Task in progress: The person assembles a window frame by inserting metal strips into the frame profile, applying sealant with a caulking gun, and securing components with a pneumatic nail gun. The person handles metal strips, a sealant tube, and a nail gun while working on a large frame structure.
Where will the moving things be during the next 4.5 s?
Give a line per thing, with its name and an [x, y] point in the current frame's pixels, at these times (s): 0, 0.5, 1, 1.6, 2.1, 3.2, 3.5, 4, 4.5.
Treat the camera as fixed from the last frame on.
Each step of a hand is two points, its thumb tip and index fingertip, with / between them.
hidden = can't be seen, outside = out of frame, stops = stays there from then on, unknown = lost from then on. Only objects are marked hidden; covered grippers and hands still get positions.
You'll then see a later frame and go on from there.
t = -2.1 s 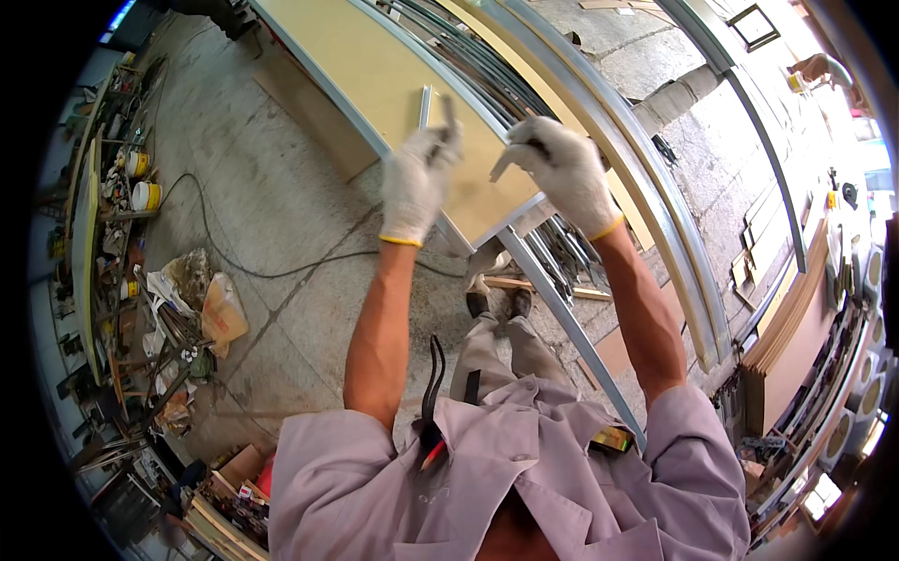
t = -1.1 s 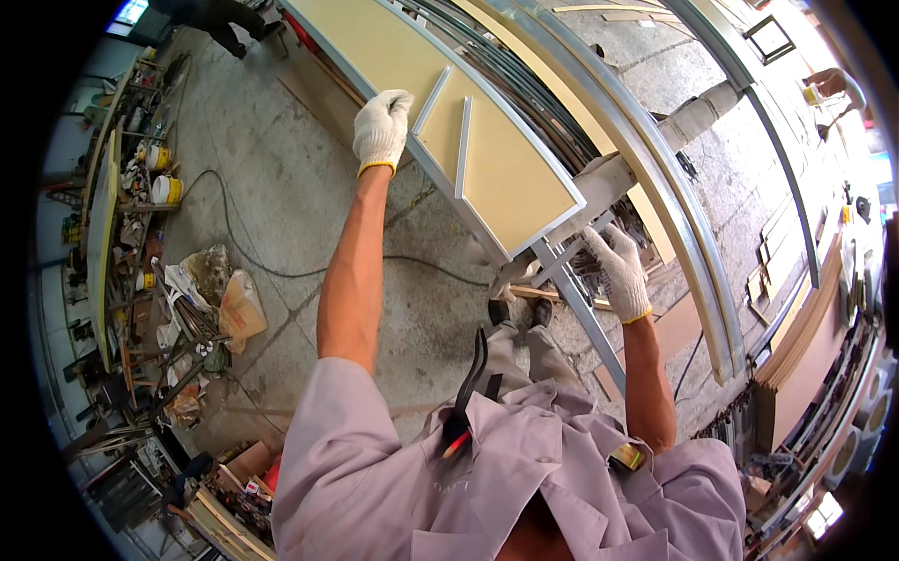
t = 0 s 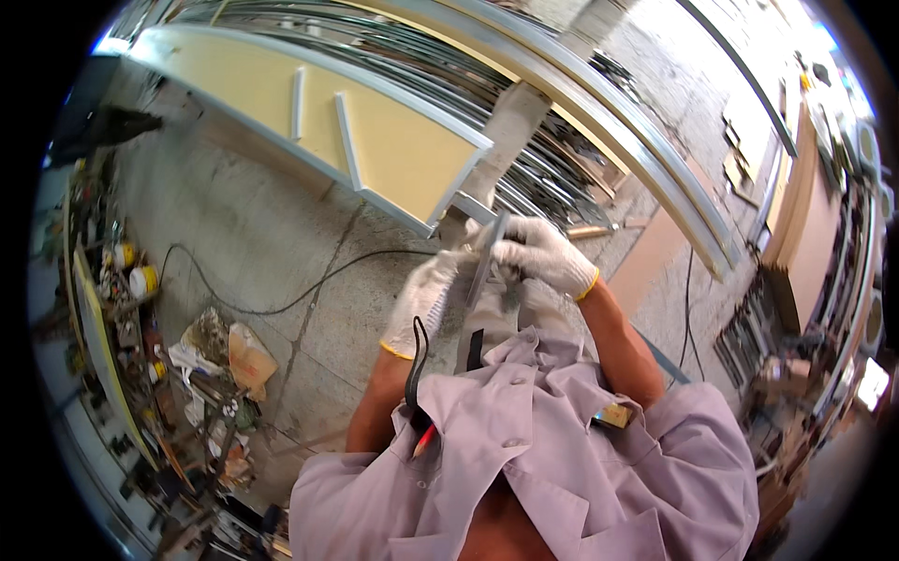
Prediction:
aluminium channel strip: [485, 261] [413, 349] [296, 391] [230, 340] [178, 291] [280, 324] [332, 352] [377, 309] [307, 294]
left hand: [452, 262]/[472, 256] [409, 353]/[419, 340] [297, 391]/[299, 382] [229, 344]/[233, 338] [173, 289]/[177, 284] [281, 297]/[292, 307] [334, 329]/[343, 340] [385, 288]/[398, 294] [300, 281]/[318, 278]
right hand: [494, 251]/[483, 248] [420, 325]/[422, 320] [300, 335]/[309, 331] [239, 248]/[245, 222] [180, 213]/[189, 205] [364, 397]/[371, 389] [445, 445]/[451, 438] [464, 384]/[468, 374] [466, 332]/[467, 321]

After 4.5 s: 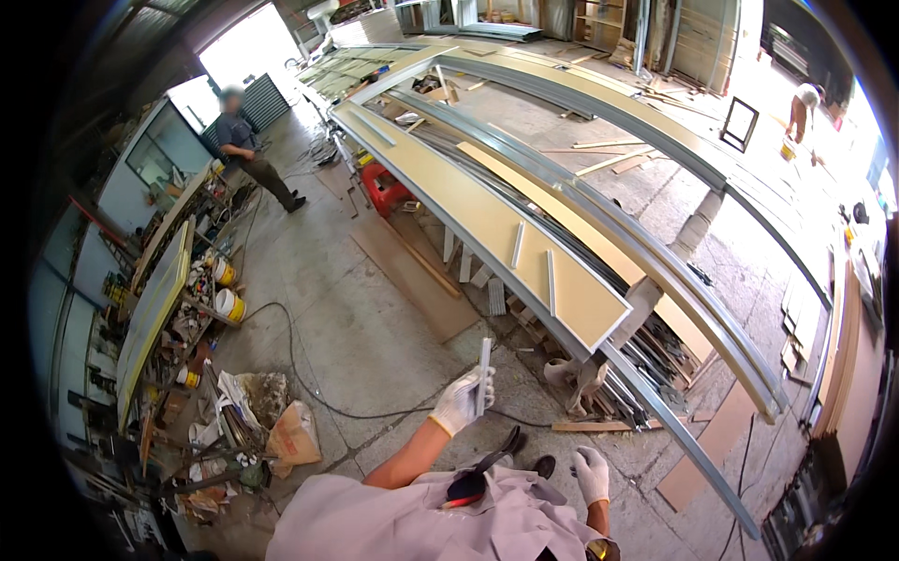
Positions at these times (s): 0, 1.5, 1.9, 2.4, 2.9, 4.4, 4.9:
aluminium channel strip: [483, 376] [279, 269] [275, 214] [271, 198] [275, 188] hidden hidden
green caulking gun with blue sealant tube: hidden hidden [367, 75] [367, 75] [386, 81] [299, 115] [294, 131]
left hand: [476, 367]/[490, 370] [275, 269]/[281, 266] [269, 214]/[274, 214] [272, 195]/[276, 197] [272, 188]/[275, 190] [302, 121]/[313, 122] [303, 123]/[309, 127]
right hand: [576, 455]/[576, 450] [326, 215]/[332, 215] [326, 137]/[331, 138] [366, 78]/[377, 79] [386, 77]/[396, 74] [297, 124]/[308, 107] [290, 165]/[295, 162]

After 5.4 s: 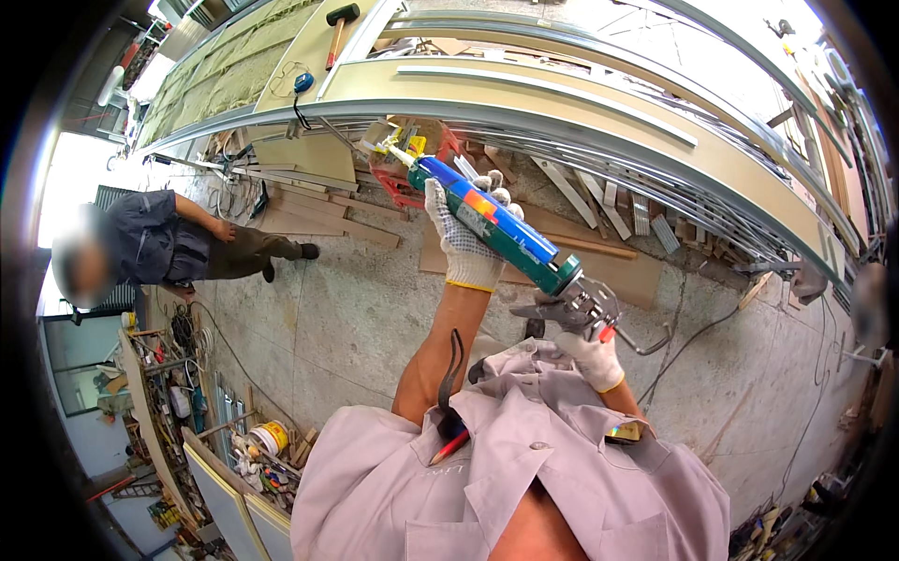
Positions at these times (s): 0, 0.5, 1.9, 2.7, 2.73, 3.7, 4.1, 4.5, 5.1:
aluminium channel strip: hidden [488, 208] [438, 201] [446, 200] [447, 201] [445, 201] [450, 199] [332, 189] [309, 294]
green caulking gun with blue sealant tube: [506, 234] [550, 212] [542, 255] [541, 261] [542, 262] [560, 302] [571, 303] [570, 238] [284, 52]
left hand: [422, 182]/[480, 179] [423, 174]/[457, 146] [425, 192]/[439, 185] [435, 191]/[449, 180] [435, 192]/[450, 180] [436, 194]/[448, 184] [437, 190]/[448, 182] [320, 186]/[327, 167] [302, 294]/[304, 284]
right hand: [557, 327]/[558, 297] [602, 343]/[604, 307] [599, 361]/[605, 343] [591, 376]/[590, 357] [591, 376]/[590, 357] [609, 392]/[611, 372] [623, 392]/[625, 373] [655, 317]/[642, 293] [336, 50]/[331, 50]

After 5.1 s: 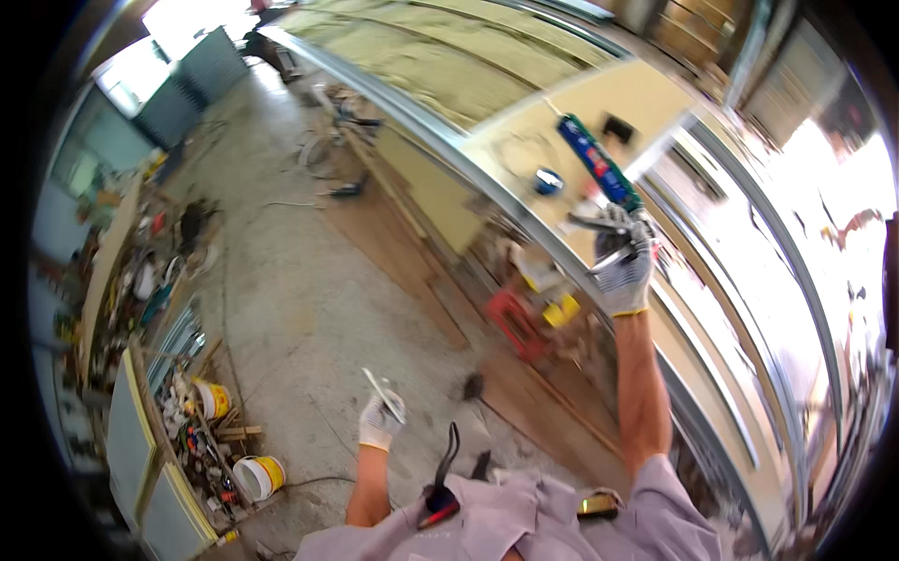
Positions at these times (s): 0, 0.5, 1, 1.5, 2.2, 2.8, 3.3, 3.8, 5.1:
aluminium channel strip: [384, 396] [364, 345] [438, 309] [602, 457] outside outside outside outside [773, 549]
green caulking gun with blue sealant tube: [604, 171] [530, 92] [534, 108] [534, 108] [534, 108] hidden hidden hidden hidden
left hand: [375, 389]/[383, 380] [355, 342]/[366, 335] [431, 303]/[451, 295] [608, 449]/[620, 443] [693, 554]/[685, 559] outside outside [748, 558]/[743, 560] outside/[745, 556]
right hand: [643, 230]/[634, 217] [567, 108]/[557, 106] [590, 132]/[579, 134] [657, 452]/[640, 444] outside/[697, 557] outside outside outside [778, 544]/[772, 546]

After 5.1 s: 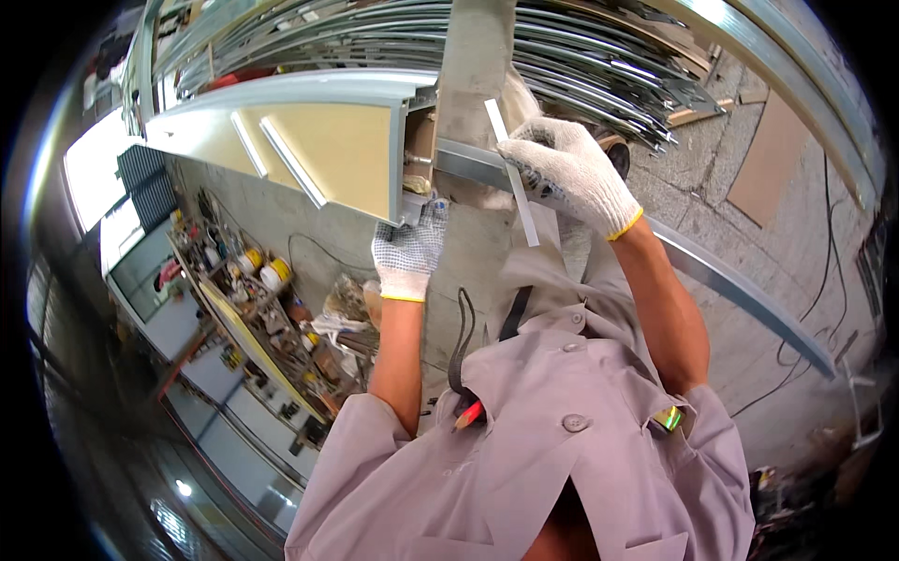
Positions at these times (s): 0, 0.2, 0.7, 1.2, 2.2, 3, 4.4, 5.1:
aluminium channel strip: [511, 173] [515, 175] [519, 170] [526, 170] [543, 168] [596, 190] [276, 333] [253, 304]
left hand: [395, 210]/[409, 189] [433, 220]/[443, 198] [425, 192]/[434, 176] [427, 188]/[441, 181] [430, 172]/[447, 178] [478, 232]/[495, 213] [260, 345]/[260, 325] [246, 319]/[247, 308]
right hand: [507, 146]/[511, 157] [510, 150]/[512, 161] [517, 147]/[515, 156] [523, 146]/[522, 155] [546, 137]/[539, 146] [603, 157]/[593, 157] [274, 321]/[279, 325] [303, 187]/[311, 189]

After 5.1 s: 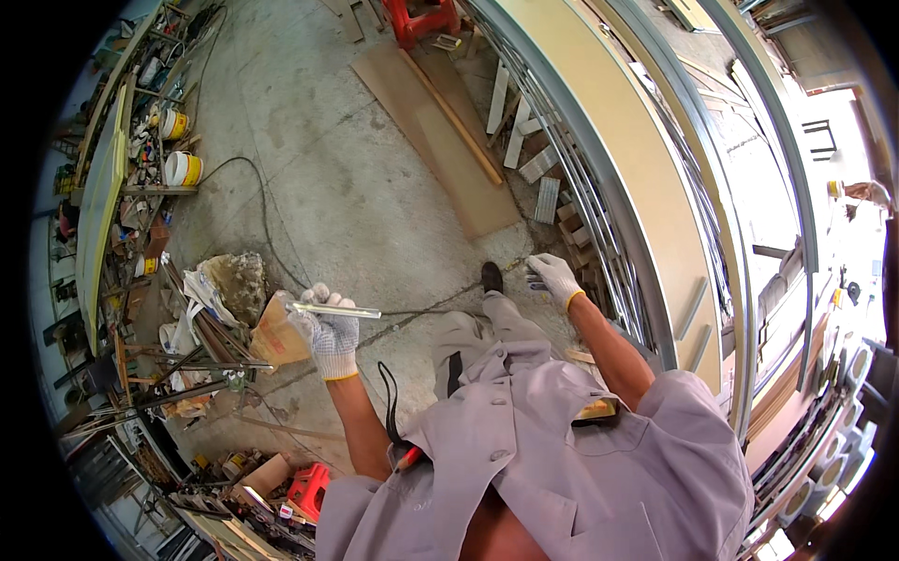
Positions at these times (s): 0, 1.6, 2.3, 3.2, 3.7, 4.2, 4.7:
aluminium channel strip: [337, 310] [291, 227] [318, 230] [363, 174] [500, 316] [626, 458] [685, 465]
blue-handled scissors: hidden hidden [513, 134] [422, 173] [549, 318] [636, 464] [697, 463]
left hand: [295, 317]/[306, 297] [273, 221]/[278, 222] [306, 223]/[306, 221] [350, 158]/[366, 161] [509, 297]/[515, 301] [651, 445]/[637, 447] [704, 448]/[693, 457]
right hand: [529, 259]/[525, 265] [493, 174]/[504, 176] [509, 147]/[515, 146] [451, 166]/[453, 170] [599, 314]/[594, 309] [642, 458]/[665, 451] [690, 463]/[713, 453]

